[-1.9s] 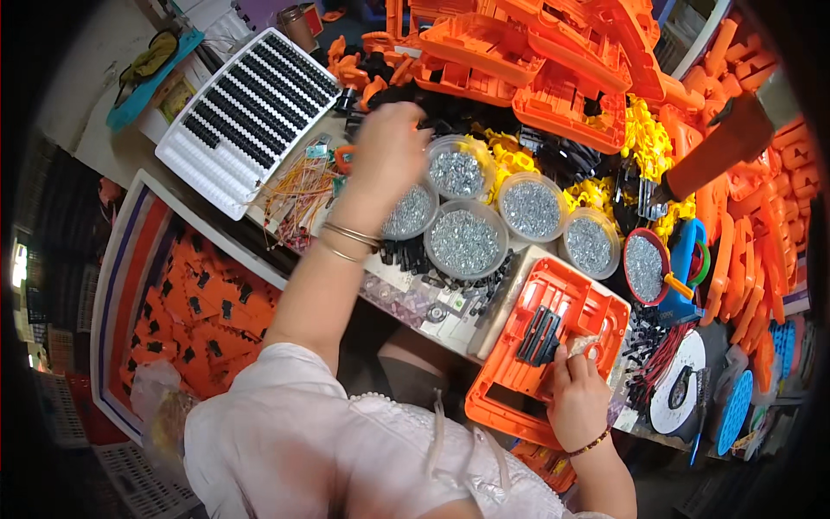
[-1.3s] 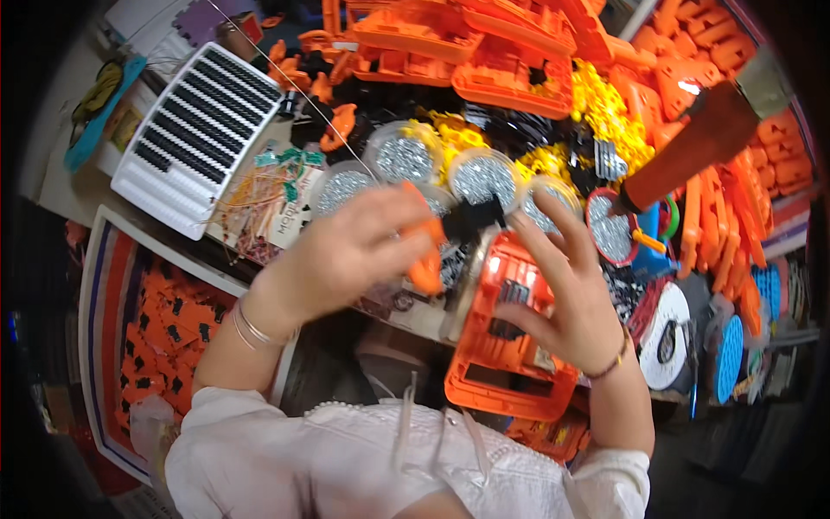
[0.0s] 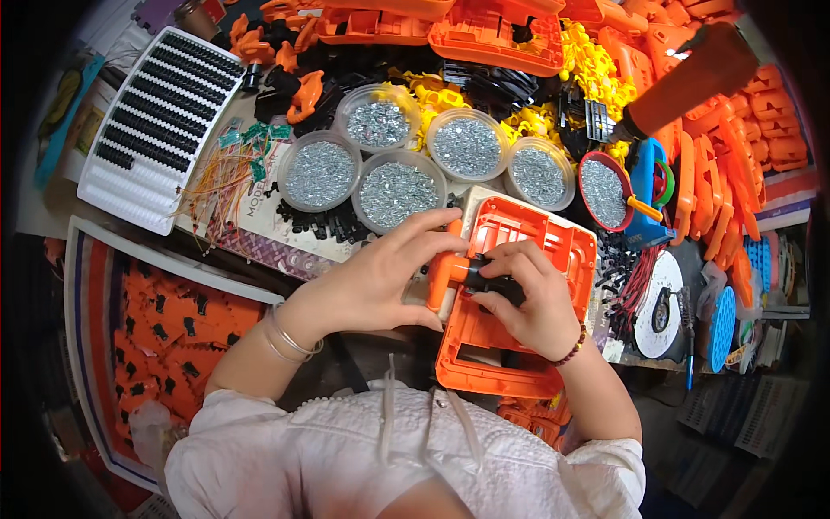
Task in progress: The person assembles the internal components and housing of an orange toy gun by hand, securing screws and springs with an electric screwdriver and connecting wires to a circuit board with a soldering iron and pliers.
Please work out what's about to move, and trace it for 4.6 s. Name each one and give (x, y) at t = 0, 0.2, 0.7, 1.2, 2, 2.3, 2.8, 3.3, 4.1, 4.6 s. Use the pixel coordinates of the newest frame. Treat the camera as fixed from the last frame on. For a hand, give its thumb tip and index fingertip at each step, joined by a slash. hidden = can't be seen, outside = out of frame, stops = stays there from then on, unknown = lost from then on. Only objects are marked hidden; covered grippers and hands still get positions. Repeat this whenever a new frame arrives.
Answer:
orange electric screwdriver: (687, 83) (687, 83) (687, 83) (687, 83) (687, 83) (687, 83) (659, 90) (687, 247) (690, 281) (681, 267)
small round speaker: hidden hidden (460, 330) (563, 286) (558, 287) (569, 294) (569, 294) hidden hidden hidden
left hand: (441, 328)/(469, 236) (413, 281)/(415, 219) (444, 333)/(463, 300) (540, 364)/(553, 329) (519, 357)/(521, 332) (399, 175)/(395, 166) (465, 155)/(458, 150) (475, 153)/(473, 151) (479, 266)/(480, 258) (488, 299)/(500, 224)
right hand: (482, 300)/(489, 274) (488, 301)/(496, 264) (478, 350)/(490, 324) (572, 292)/(577, 288) (564, 296)/(563, 287) (605, 260)/(616, 239) (639, 80)/(623, 52) (721, 287)/(650, 141) (733, 362)/(688, 146) (727, 334)/(667, 137)

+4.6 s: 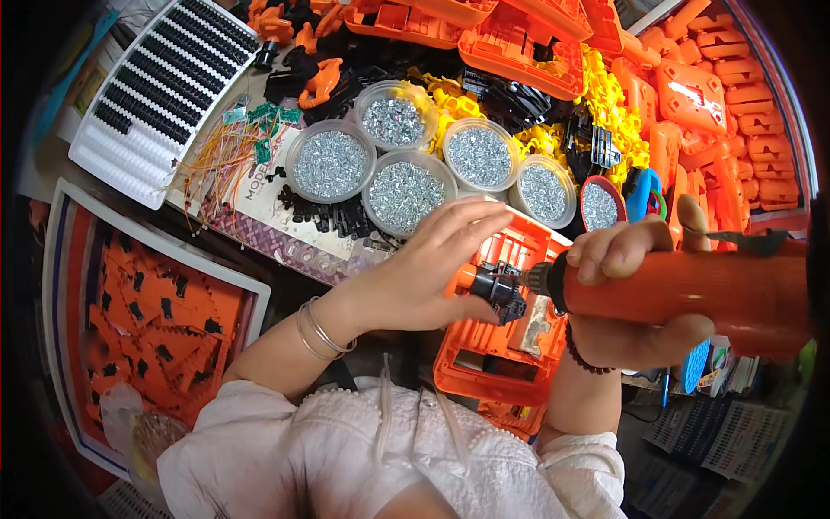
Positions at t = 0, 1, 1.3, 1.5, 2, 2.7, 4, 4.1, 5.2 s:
orange electric screwdriver: (681, 292) (673, 312) (679, 342) (675, 339) (656, 311) (662, 319) (683, 345) (685, 347) (656, 321)
left hand: (489, 307)/(510, 237) (492, 168)/(487, 161) (493, 312)/(481, 293) (491, 324)/(480, 305) (422, 208)/(422, 207) (446, 243)/(447, 229) (469, 296)/(472, 289) (471, 300)/(476, 291) (392, 112)/(386, 103)
right hand: (717, 351)/(681, 180) (677, 371)/(667, 218) (704, 417)/(705, 237) (699, 415)/(691, 229) (645, 370)/(620, 232) (647, 377)/(633, 206) (698, 422)/(695, 226) (700, 424)/(699, 229) (625, 359)/(638, 277)

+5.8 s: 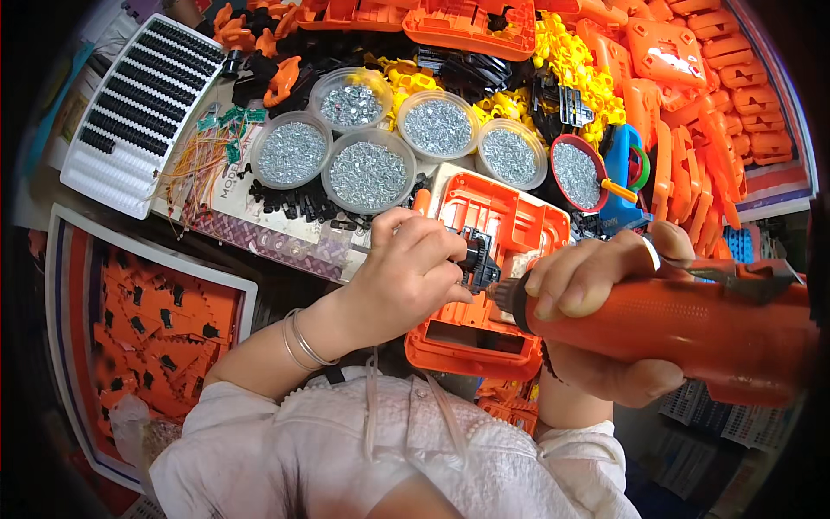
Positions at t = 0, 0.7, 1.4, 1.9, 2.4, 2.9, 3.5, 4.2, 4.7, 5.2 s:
orange electric screwdriver: (661, 324) (660, 319) (632, 247) (600, 116) (634, 78) (634, 78) (671, 109) (699, 300) (717, 276) (710, 262)
small black retaining clip: hidden hidden hidden (571, 265) (554, 263) (542, 261) (545, 262) (545, 262) hidden hidden
left hand: (457, 302)/(446, 283) (473, 304)/(459, 286) (475, 284)/(475, 237) (635, 165)/(640, 93) (332, 151)/(332, 144) (285, 140)/(279, 141) (336, 156)/(345, 143) (507, 297)/(522, 287) (520, 270)/(524, 260) (521, 283)/(538, 269)
right hand: (674, 408)/(658, 198) (697, 379)/(659, 208) (574, 284)/(569, 192) (584, 272)/(578, 260) (556, 264)/(564, 259) (528, 281)/(546, 284) (652, 102)/(631, 75) (715, 353)/(689, 208) (713, 309)/(694, 215) (697, 296)/(681, 202)

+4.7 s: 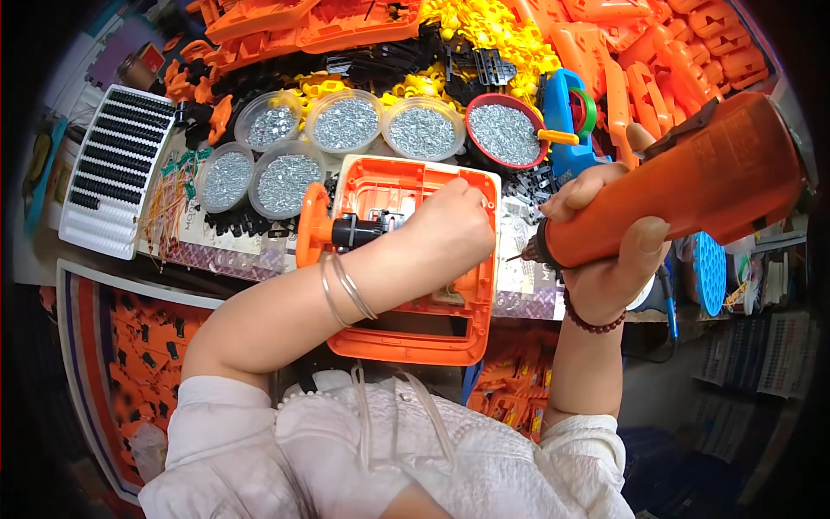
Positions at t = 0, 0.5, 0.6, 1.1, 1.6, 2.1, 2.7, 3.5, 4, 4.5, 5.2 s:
orange electric screwdriver: (672, 188) (655, 171) (651, 169) (633, 164) (605, 161) (609, 176) (626, 190) (649, 221) (658, 218) (638, 180) (604, 164)
left hand: (458, 247)/(461, 236) (460, 260)/(474, 241) (458, 257)/(475, 239) (456, 257)/(478, 224) (456, 251)/(476, 217) (244, 167)/(239, 166) (451, 277)/(451, 269) (448, 276)/(455, 267) (452, 267)/(473, 247) (464, 261)/(465, 233) (462, 262)/(471, 230)
right hand: (662, 229)/(624, 125) (630, 215)/(600, 113) (628, 213)/(597, 109) (611, 204)/(592, 102) (570, 197)/(550, 112) (606, 206)/(589, 112) (636, 246)/(594, 110) (640, 285)/(603, 140) (691, 286)/(619, 127) (635, 229)/(594, 120) (570, 208)/(567, 117)

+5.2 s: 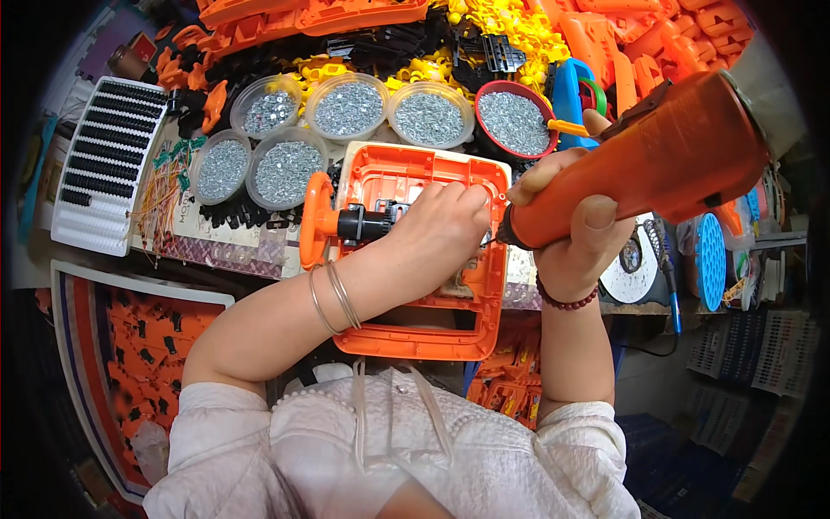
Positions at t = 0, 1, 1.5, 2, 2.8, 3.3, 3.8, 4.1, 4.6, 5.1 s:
orange electric screwdriver: (633, 166) (656, 244) (609, 90) (599, 58) outside stops
green circuit board with wires: hidden hidden hidden (191, 191) (203, 180) (221, 181) (314, 226) (456, 242) hidden hidden
thin red wire: hidden hidden hidden hidden hidden hidden hidden hidden (554, 237) (612, 210)
left hand: (469, 252)/(479, 221) (456, 286)/(453, 274) (190, 165)/(192, 150) (185, 193)/(180, 187) (192, 188)/(191, 190) (214, 197)/(221, 199) (300, 208)/(296, 209) (446, 233)/(447, 224) (492, 251)/(515, 243) (581, 217)/(573, 219)
right hand: (599, 210)/(589, 111) (674, 296)/(625, 151) (643, 92)/(572, 33) (594, 52)/(566, 27) (289, 181)/(270, 156) (241, 258)/(233, 250) (341, 344)/(346, 340) (528, 263)/(529, 258) (546, 242)/(553, 237) (684, 219)/(693, 202)

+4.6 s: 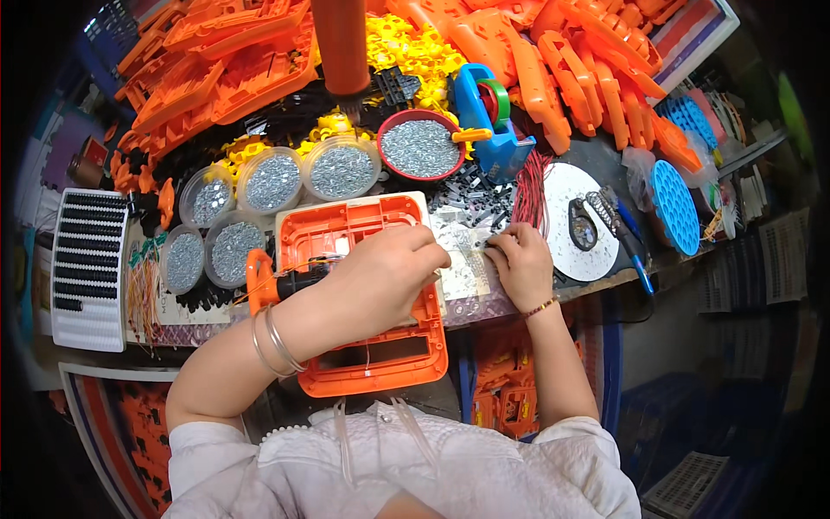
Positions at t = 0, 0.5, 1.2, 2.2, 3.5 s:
thin red wire: (499, 241) (525, 202) hidden hidden (409, 150)
orange plastic cover: (537, 91) (537, 91) (566, 82) (320, 144) (383, 262)
small yellow-handled screwdriver: (472, 135) (472, 135) (472, 135) (481, 134) (452, 256)
left hand: (423, 277)/(441, 263) (492, 220)/(488, 224) (442, 277)/(442, 272) (324, 222)/(316, 164) (382, 307)/(408, 283)
right hand: (493, 248)/(498, 242) (611, 181)/(617, 160) (592, 102)/(609, 98) (468, 133)/(471, 132) (425, 270)/(438, 236)

